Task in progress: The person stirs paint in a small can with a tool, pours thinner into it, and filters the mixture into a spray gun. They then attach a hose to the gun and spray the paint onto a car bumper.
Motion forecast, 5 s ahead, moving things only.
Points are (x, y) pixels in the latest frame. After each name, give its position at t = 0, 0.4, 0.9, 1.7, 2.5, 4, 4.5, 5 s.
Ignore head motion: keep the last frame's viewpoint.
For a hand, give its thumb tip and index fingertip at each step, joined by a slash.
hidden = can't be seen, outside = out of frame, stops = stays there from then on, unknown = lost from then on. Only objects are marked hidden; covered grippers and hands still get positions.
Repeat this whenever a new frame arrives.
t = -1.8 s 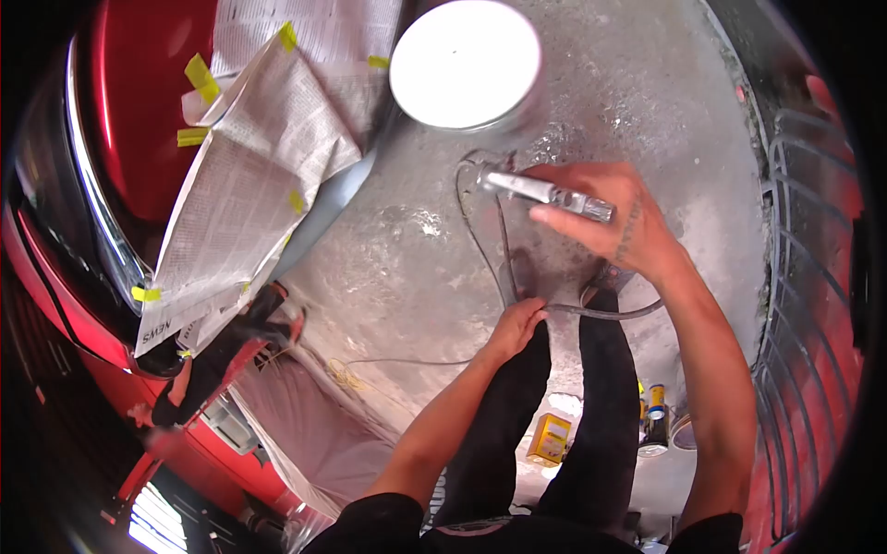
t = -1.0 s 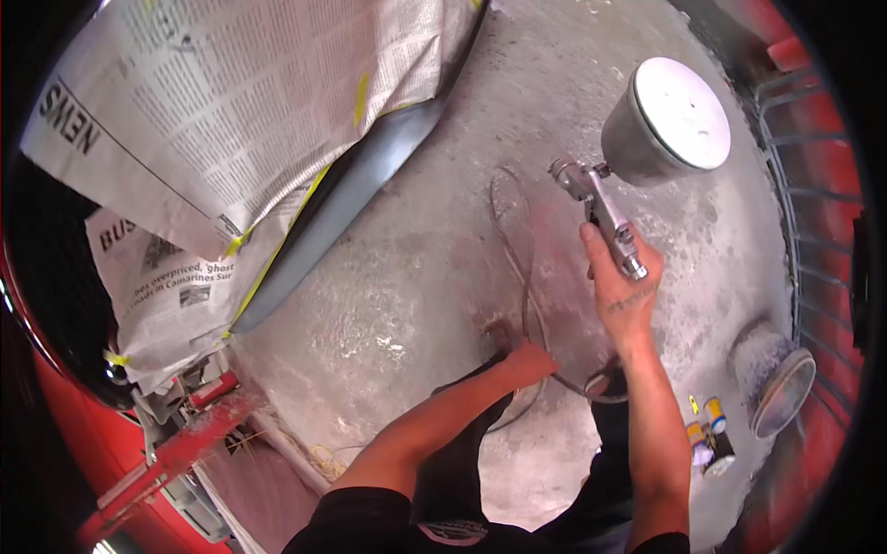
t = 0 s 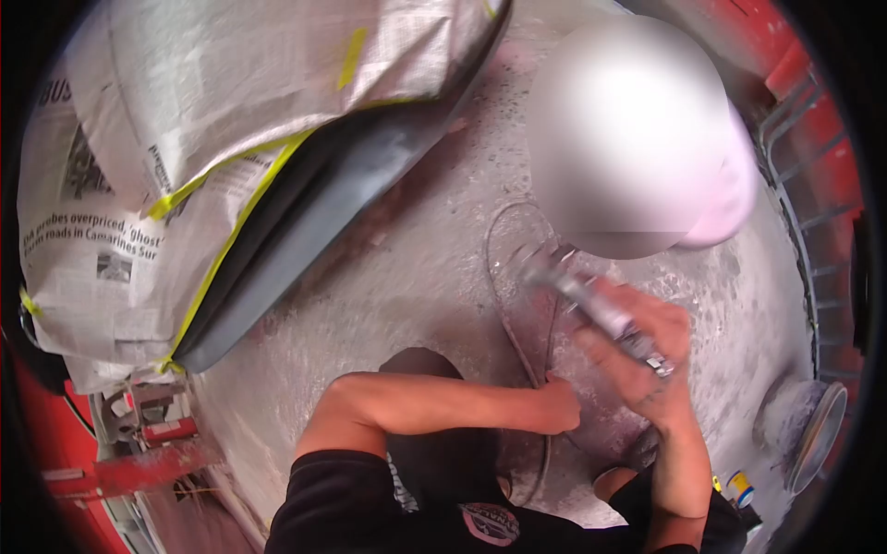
metal spray gun with white-lidded cup: (575, 281) (521, 305) (662, 207) (585, 214) (623, 121) (649, 98) (650, 82) (658, 142)
long dark air hose: (546, 388) (570, 444) (585, 419) (555, 377) (587, 352) (615, 349) (615, 348) (599, 344)
left hand: (553, 421)/(554, 416) (562, 425)/(563, 421) (559, 413)/(579, 405) (564, 408)/(577, 392) (596, 373)/(598, 361) (616, 349)/(613, 339) (615, 352)/(614, 339) (612, 368)/(617, 355)
right hand: (577, 329)/(584, 278) (524, 367)/(525, 308) (652, 249)/(651, 247) (595, 240)/(589, 214) (623, 139)/(615, 136) (653, 110)/(644, 109) (661, 97)/(653, 96) (662, 170)/(655, 153)

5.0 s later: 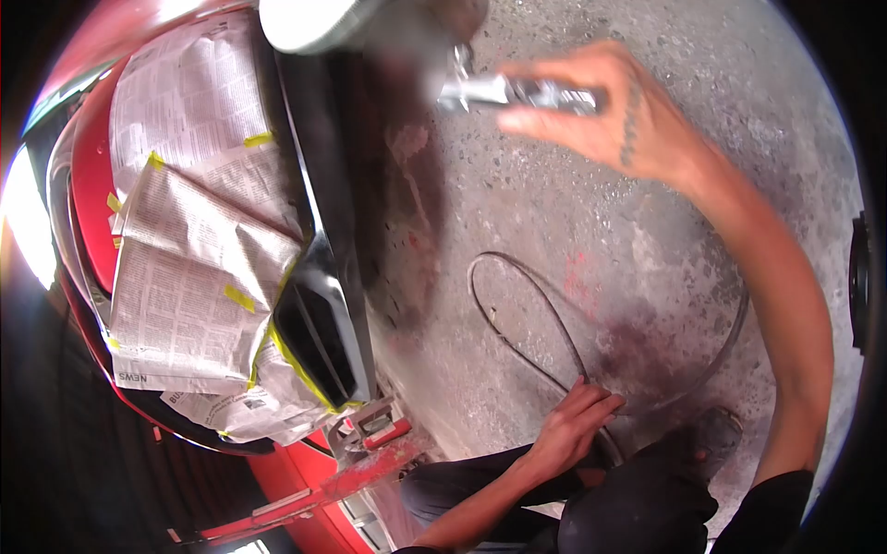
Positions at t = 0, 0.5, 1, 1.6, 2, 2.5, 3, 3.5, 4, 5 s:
metal spray gun with white-lidded cup: (468, 86) (455, 159) (424, 276) (422, 282) (393, 292) (339, 394) (320, 437) (315, 465) (370, 440) (306, 460)
long dark air hose: (588, 382) (596, 382) (596, 402) (580, 415) (569, 437) (544, 436) (522, 498) (520, 505) (509, 495) (510, 506)
left hand: (606, 413)/(619, 394) (614, 416)/(630, 398) (611, 431)/(626, 415) (594, 449)/(609, 430) (583, 472)/(599, 456) (550, 476)/(568, 469) (506, 482)/(518, 485) (509, 489)/(518, 490) (495, 484)/(503, 482) (498, 497)/(508, 495)
right hand: (510, 136)/(498, 95) (507, 195)/(494, 139) (469, 298)/(452, 269) (449, 299)/(447, 287) (432, 320)/(410, 287) (365, 420)/(353, 394) (344, 446)/(347, 434) (336, 464)/(337, 459) (384, 446)/(380, 436) (322, 466)/(320, 454)

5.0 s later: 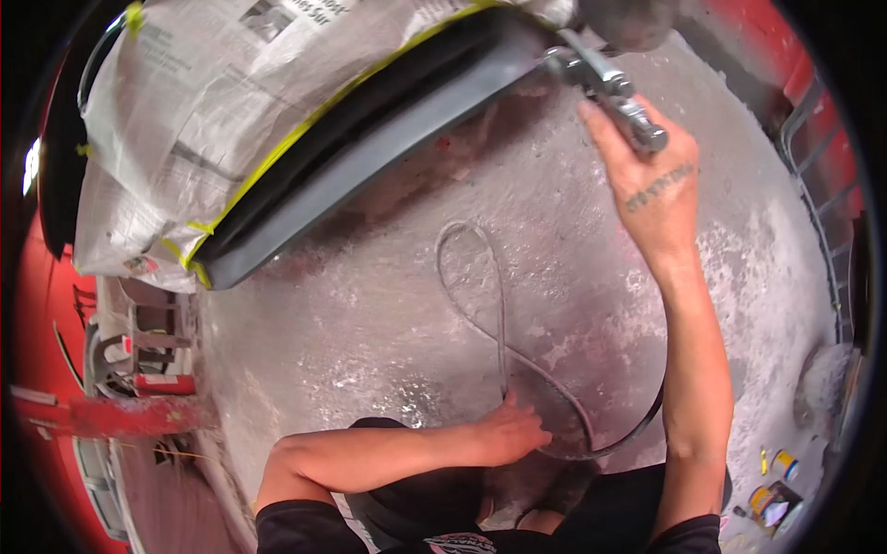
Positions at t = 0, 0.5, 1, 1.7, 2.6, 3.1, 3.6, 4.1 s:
metal spray gun with white-lidded cup: (601, 72) (543, 41) (305, 157) (212, 312) (185, 352) (206, 273) (441, 75) (229, 285)
long dark air hose: (549, 453) (562, 488) (522, 512) (427, 461) (419, 460) (438, 534) (438, 518) (433, 531)
left hand: (525, 443)/(540, 439) (514, 486)/(535, 475) (485, 505)/(501, 499) (435, 502)/(441, 502) (422, 500)/(429, 497) (419, 506)/(430, 509) stops
right hand: (589, 109)/(595, 96) (541, 97)/(568, 108) (307, 216)/(341, 195) (225, 347)/(226, 330) (193, 371)/(190, 354) (217, 300)/(237, 307) (419, 127)/(486, 153) (236, 315)/(261, 321)

